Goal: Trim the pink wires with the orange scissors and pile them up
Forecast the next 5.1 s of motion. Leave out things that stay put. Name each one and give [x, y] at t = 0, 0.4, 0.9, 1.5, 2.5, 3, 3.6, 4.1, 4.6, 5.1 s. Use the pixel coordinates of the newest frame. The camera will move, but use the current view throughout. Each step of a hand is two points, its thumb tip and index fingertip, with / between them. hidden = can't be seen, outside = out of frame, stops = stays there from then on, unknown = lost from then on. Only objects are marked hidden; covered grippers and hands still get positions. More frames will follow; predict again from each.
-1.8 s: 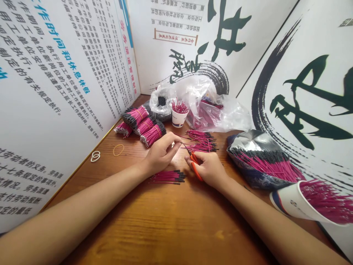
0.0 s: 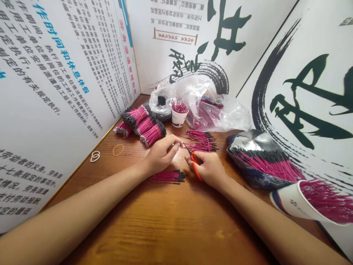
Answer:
orange scissors: [193, 160] [192, 160] [192, 160] [201, 157] [197, 152] [193, 156] [193, 153] [200, 151] stops
left hand: [180, 144]/[182, 148] [177, 142]/[179, 146] [178, 143]/[179, 148] [180, 159]/[178, 165] [180, 150]/[181, 151] [185, 155]/[186, 155] [180, 152]/[180, 155] [176, 141]/[173, 144] [174, 139]/[173, 141] [171, 139]/[172, 141]
right hand: [186, 158]/[200, 168] [187, 159]/[200, 168] [188, 159]/[199, 168] [192, 153]/[204, 162] [199, 153]/[196, 152] [194, 157]/[191, 157] [195, 155]/[192, 154] [198, 149]/[200, 153] [199, 148]/[200, 152] [197, 149]/[202, 156]

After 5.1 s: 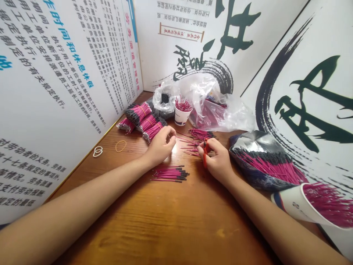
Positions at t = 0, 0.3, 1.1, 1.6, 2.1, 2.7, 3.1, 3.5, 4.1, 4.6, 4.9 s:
orange scissors: [205, 151] [200, 154] [202, 155] [194, 159] stops
pink wire with black tip: hidden [191, 148] [186, 141] [184, 141] stops
left hand: [175, 137]/[175, 139] [187, 151]/[187, 151] [182, 144]/[183, 144] stops
right hand: [200, 148]/[205, 155] [195, 153]/[205, 160] [196, 152]/[205, 160] [188, 158]/[200, 166] stops

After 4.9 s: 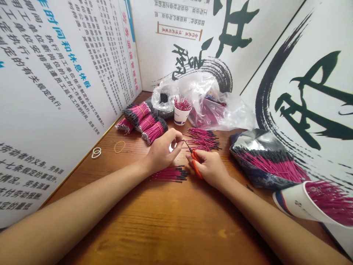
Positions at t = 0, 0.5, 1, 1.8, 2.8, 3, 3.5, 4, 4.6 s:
orange scissors: [194, 158] [195, 158] [194, 158] [195, 158] [195, 158] [195, 158] [197, 158] [197, 158] [210, 150]
pink wire with black tip: [183, 141] [183, 141] [183, 141] [183, 141] [183, 141] [183, 141] [183, 141] [182, 140] [182, 163]
left hand: [181, 143]/[180, 144] [182, 143]/[180, 144] [182, 143]/[181, 144] [182, 143]/[180, 145] [182, 143]/[181, 145] [182, 144]/[181, 145] [183, 140]/[181, 142] [182, 140]/[181, 141] [185, 152]/[182, 159]
right hand: [188, 158]/[201, 165] [187, 157]/[202, 165] [187, 157]/[201, 166] [187, 157]/[202, 167] [187, 157]/[202, 167] [188, 157]/[201, 166] [189, 155]/[201, 165] [189, 156]/[201, 166] [202, 145]/[203, 149]

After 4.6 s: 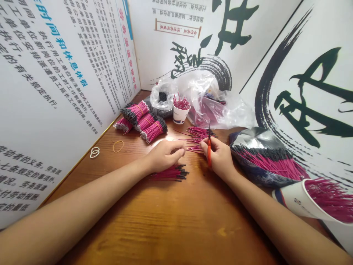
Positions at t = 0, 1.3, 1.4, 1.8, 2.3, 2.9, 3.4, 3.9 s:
orange scissors: [209, 149] [205, 152] [210, 148] [210, 148] [216, 145] [215, 145] [211, 152] [206, 155]
left hand: [184, 151]/[181, 158] [186, 159]/[185, 161] [185, 158]/[185, 160] [181, 153]/[181, 153] [188, 165]/[186, 166] outside [188, 151]/[191, 148] [186, 148]/[189, 151]
right hand: [201, 144]/[202, 148] [199, 149]/[200, 151] [202, 146]/[202, 149] [201, 147]/[202, 149] [206, 144]/[207, 143] [206, 144]/[206, 144] [203, 149]/[200, 150] [196, 151]/[194, 152]

